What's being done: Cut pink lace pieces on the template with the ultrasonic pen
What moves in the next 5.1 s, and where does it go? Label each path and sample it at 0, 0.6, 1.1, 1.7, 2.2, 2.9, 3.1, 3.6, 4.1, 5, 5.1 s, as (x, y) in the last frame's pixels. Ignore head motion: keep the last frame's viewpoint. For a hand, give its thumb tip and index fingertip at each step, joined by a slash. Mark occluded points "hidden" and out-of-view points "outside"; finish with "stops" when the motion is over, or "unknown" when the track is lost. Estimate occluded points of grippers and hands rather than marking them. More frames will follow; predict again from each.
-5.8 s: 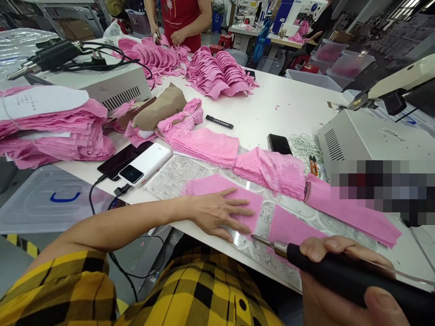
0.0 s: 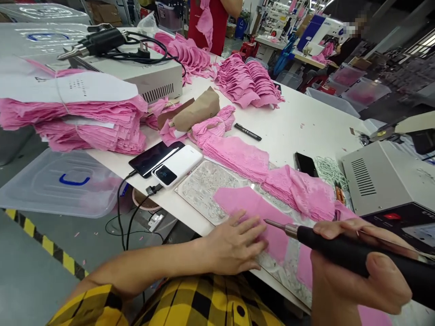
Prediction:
black ultrasonic pen with metal tip: hidden hidden (315, 226) (289, 211) (285, 208) (284, 209) (285, 209) (287, 207) (288, 202) (325, 205) (324, 206)
left hand: (263, 269)/(266, 243) (280, 289)/(289, 256) (255, 257)/(250, 242) (262, 266)/(255, 226) (267, 266)/(261, 229) (267, 264)/(258, 228) (267, 263)/(258, 228) (266, 265)/(261, 227) (265, 265)/(261, 227) (241, 235)/(241, 215) (220, 221)/(223, 207)

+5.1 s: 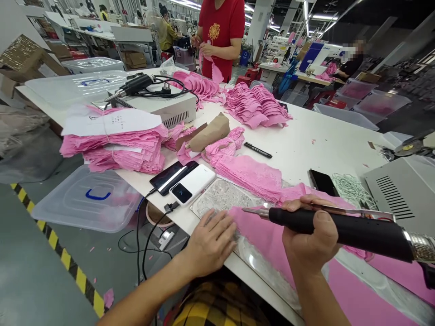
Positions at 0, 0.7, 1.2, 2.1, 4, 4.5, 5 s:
black ultrasonic pen with metal tip: (347, 231) (313, 224) (360, 229) (409, 241) hidden hidden hidden
left hand: (236, 242)/(239, 227) (231, 243)/(235, 225) (229, 237)/(236, 223) (239, 222)/(248, 216) (260, 203)/(258, 203) (260, 204)/(259, 204) (254, 205)/(256, 201)
right hand: (314, 212)/(311, 204) (289, 211)/(288, 204) (324, 209)/(321, 202) (365, 215)/(363, 211) unknown

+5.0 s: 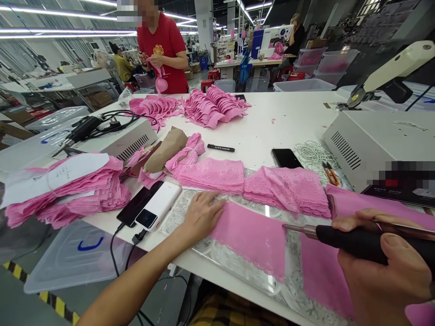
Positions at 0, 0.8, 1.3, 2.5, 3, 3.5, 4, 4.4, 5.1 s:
black ultrasonic pen with metal tip: hidden outside outside hidden (298, 197) (283, 193) (279, 191) (275, 195) (262, 200)
left hand: (221, 207)/(224, 202) (287, 269)/(290, 240) (285, 267)/(291, 246) (274, 269)/(275, 243) (204, 240)/(210, 225) (202, 240)/(208, 225) (201, 238)/(208, 225) (200, 238)/(207, 225) (197, 238)/(204, 226)

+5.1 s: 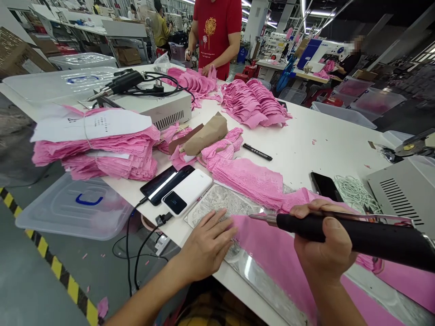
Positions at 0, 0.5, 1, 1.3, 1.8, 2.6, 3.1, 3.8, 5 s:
black ultrasonic pen with metal tip: (357, 236) (344, 234) (338, 236) (342, 236) outside outside outside outside outside
left hand: (229, 240)/(239, 229) (228, 240)/(238, 230) (228, 243)/(239, 234) (227, 240)/(238, 231) (228, 239)/(245, 237) outside/(318, 298) outside/(315, 298) outside/(312, 298) outside/(319, 314)
right hand: (323, 217)/(324, 212) (315, 218)/(315, 213) (307, 219)/(306, 211) (303, 215)/(305, 213) outside (384, 241)/(382, 235) (391, 242)/(387, 237) (416, 255)/(413, 255) outside

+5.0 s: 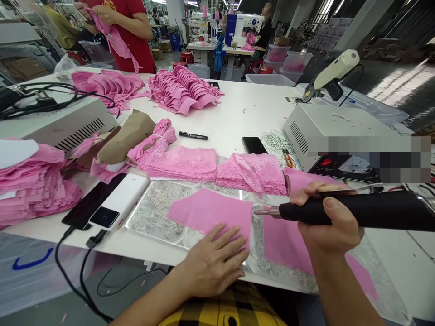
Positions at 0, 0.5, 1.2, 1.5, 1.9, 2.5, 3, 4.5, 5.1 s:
black ultrasonic pen with metal tip: (357, 210) (354, 217) (360, 235) (359, 237) (367, 239) (396, 218) (385, 212) outside outside
left hand: (243, 273)/(249, 251) (245, 277)/(251, 254) (245, 280)/(251, 257) (245, 280)/(251, 256) (243, 279)/(251, 257) (282, 267)/(279, 242) (287, 263)/(280, 232) (282, 249)/(279, 228) (283, 250)/(278, 228)
right hand: (324, 201)/(319, 194) (318, 207)/(312, 200) (326, 225)/(317, 215) (325, 226)/(316, 217) (323, 224)/(316, 219) (356, 204)/(352, 196) (347, 200)/(342, 193) outside outside

